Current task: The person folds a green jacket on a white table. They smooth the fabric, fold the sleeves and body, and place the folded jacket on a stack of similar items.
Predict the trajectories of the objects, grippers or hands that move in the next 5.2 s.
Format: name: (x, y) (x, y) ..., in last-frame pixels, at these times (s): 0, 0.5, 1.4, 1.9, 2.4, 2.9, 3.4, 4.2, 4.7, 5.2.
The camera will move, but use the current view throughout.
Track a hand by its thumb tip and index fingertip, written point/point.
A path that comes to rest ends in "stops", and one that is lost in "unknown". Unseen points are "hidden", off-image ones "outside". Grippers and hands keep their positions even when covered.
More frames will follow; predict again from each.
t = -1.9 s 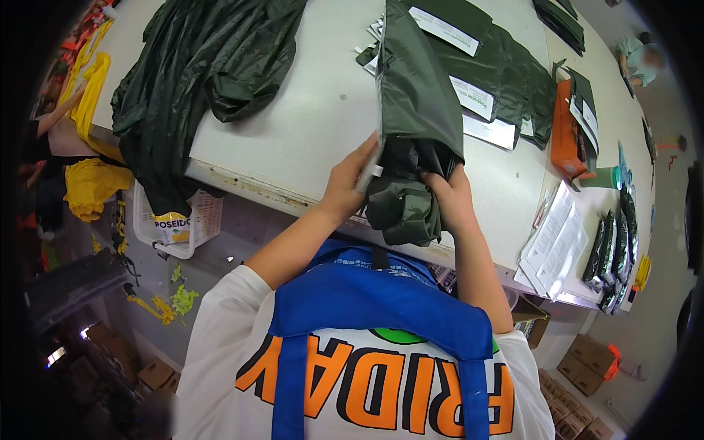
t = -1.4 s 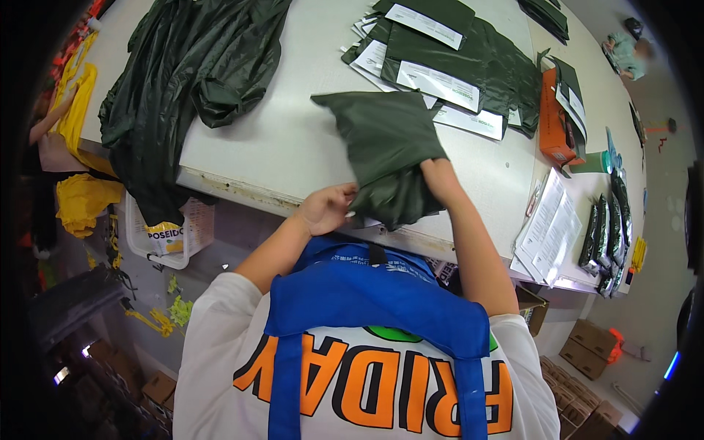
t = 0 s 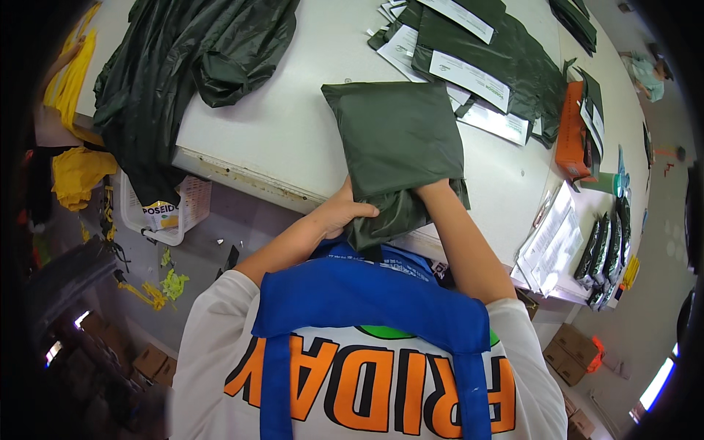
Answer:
green zippered pouch: (396, 137) (389, 138) (470, 155) (420, 203) (433, 197) (434, 203) (438, 205) (447, 214) (445, 215) (433, 210)
folded green jacket: (391, 214) (373, 220) (422, 168) (392, 180) (414, 182) (424, 184) (423, 185) (414, 199) (424, 202) (410, 203)
left hand: (378, 213)/(373, 166) (368, 210)/(363, 167) (372, 108)/(386, 102) (393, 139)/(384, 134) (411, 144)/(413, 150) (416, 164)/(413, 156) (413, 167)/(414, 160) (402, 185)/(409, 189) (411, 181)/(412, 179) (411, 150)/(410, 144)
right hand: (393, 155)/(400, 129) (393, 195)/(398, 165) (482, 210)/(469, 202) (414, 128)/(426, 113) (444, 146)/(450, 128) (452, 147)/(457, 142) (443, 136)/(449, 140) (440, 142)/(444, 142) (464, 168)/(462, 152) (437, 162)/(435, 154)

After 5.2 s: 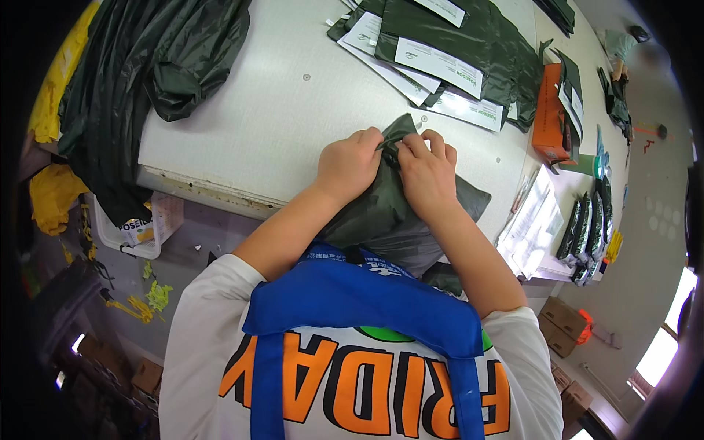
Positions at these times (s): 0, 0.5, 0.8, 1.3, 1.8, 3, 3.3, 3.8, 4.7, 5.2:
green zippered pouch: (405, 209) (399, 202) (397, 197) (422, 169) (410, 162) (403, 162) (403, 160) (408, 160) (413, 162) (412, 166)
folded green jacket: (380, 203) (376, 201) (368, 197) (386, 158) (376, 162) hidden hidden hidden hidden hidden
left hand: (377, 147)/(376, 141) (365, 166)/(366, 162) (330, 185)/(332, 180) (352, 177)/(350, 176) (351, 183)/(343, 184) (363, 142)/(354, 138) (365, 143)/(357, 142) (377, 152)/(374, 145) (373, 139)/(366, 120) (378, 146)/(377, 134)
right hand: (406, 158)/(403, 150) (391, 149)/(398, 130) (396, 162)/(410, 140) (379, 203)/(382, 172) (372, 204)/(370, 171) (353, 179)/(360, 140) (356, 174)/(358, 140) (362, 183)/(385, 133) (358, 204)/(363, 198) (401, 149)/(414, 121)

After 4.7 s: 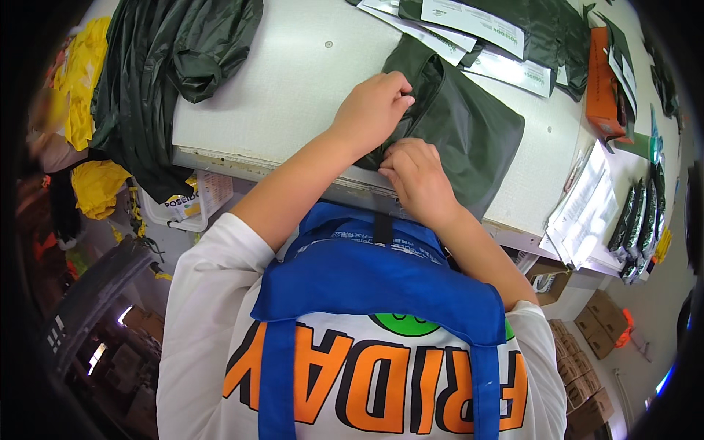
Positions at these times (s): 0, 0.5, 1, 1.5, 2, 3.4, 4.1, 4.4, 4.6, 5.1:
green zippered pouch: (449, 126) (450, 132) (454, 136) (461, 138) (448, 153) hidden hidden hidden hidden hidden
dark green rain jacket: (160, 64) (160, 64) (160, 64) (160, 64) (160, 64) (160, 64) (133, 71) (140, 61) (153, 67) (205, 41)
left hand: (404, 102)/(395, 83) (407, 110)/(410, 98) (415, 125)/(398, 84) (415, 119)/(396, 83) (411, 143)/(389, 103) (258, 70)/(232, 37) (140, 72)/(110, 64) (143, 56)/(144, 34) (250, 96)/(268, 64) (130, 117)/(105, 115)
right hand: (388, 173)/(393, 167) (437, 113)/(450, 83) (443, 114)/(466, 84) (402, 189)/(405, 186) (446, 105)/(450, 101) (566, 235)/(573, 228) (420, 87)/(411, 53) (341, 3)/outside (166, 20)/outside unknown

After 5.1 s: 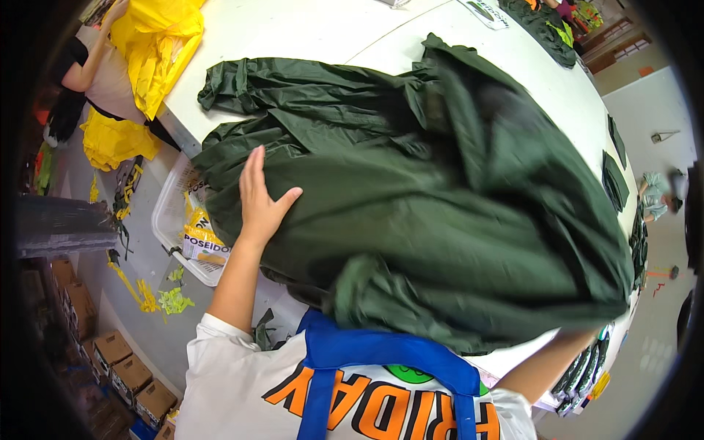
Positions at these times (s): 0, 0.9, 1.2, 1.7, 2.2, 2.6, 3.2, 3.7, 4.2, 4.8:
dark green rain jacket: (451, 225) (488, 311) (468, 299) (459, 304) (487, 312) (500, 326) (503, 318) (504, 311) (508, 318) (509, 262)
dark green rain jacket: (303, 93) (290, 85) (347, 75) (427, 70) stops
left hand: (293, 187)/(261, 149) (257, 18)/(261, 3) unknown
right hand: (616, 278)/(617, 258) (556, 368)/(556, 358) (544, 369)/(544, 360) (524, 388)/(525, 381) (545, 304)/(558, 296) (550, 348)/(561, 338) (563, 332)/(562, 330) (558, 344)/(579, 335) (572, 386)/(592, 376) (622, 325)/(633, 329)

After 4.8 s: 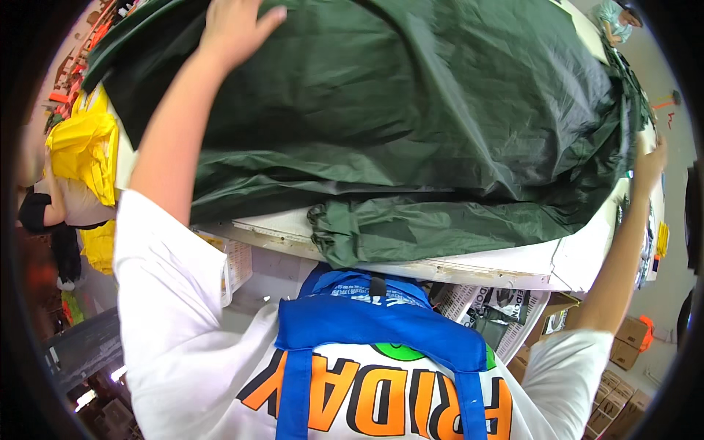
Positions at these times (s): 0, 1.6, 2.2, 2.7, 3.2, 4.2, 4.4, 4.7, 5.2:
dark green rain jacket: (385, 121) (398, 198) (391, 165) (469, 187) (407, 172) (393, 161) (388, 154) (377, 159) (367, 162)
left hand: (276, 9)/outside (111, 199)/(110, 193) (425, 235)/(441, 210) (462, 303)/(473, 285) (431, 294)/(429, 266) (404, 228)/(416, 174) (382, 260)/(388, 193) (382, 240)/(394, 208) (325, 229)/(320, 196)
right hand: (639, 144)/(656, 144) (613, 321)/(614, 308) (551, 349)/(550, 340) (453, 264)/(439, 243) (565, 216)/(556, 207) (479, 202)/(452, 197) (454, 238)/(460, 224) (457, 229)/(463, 216) (390, 263)/(393, 247)

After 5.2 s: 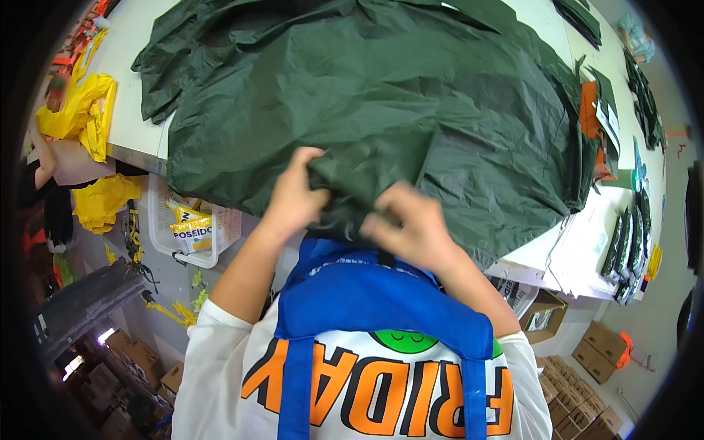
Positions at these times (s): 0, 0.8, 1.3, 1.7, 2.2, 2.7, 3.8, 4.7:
dark green rain jacket: (368, 121) (329, 91) (311, 43) (334, 37) (365, 49) (392, 102) (394, 26) (367, 125)
left hand: (317, 190)/(315, 155) (201, 26)/(195, 34) (141, 11)/(146, 4) outside (85, 57)/(86, 50) (92, 114)/(95, 106) (80, 87)/(82, 83) unknown
right hand: (384, 231)/(389, 214) (517, 56)/(524, 52) (561, 66)/(561, 70) (556, 85)/(548, 75) (573, 130)/(561, 117) (547, 113)/(562, 105) (635, 93)/(632, 88) (511, 70)/(527, 66)

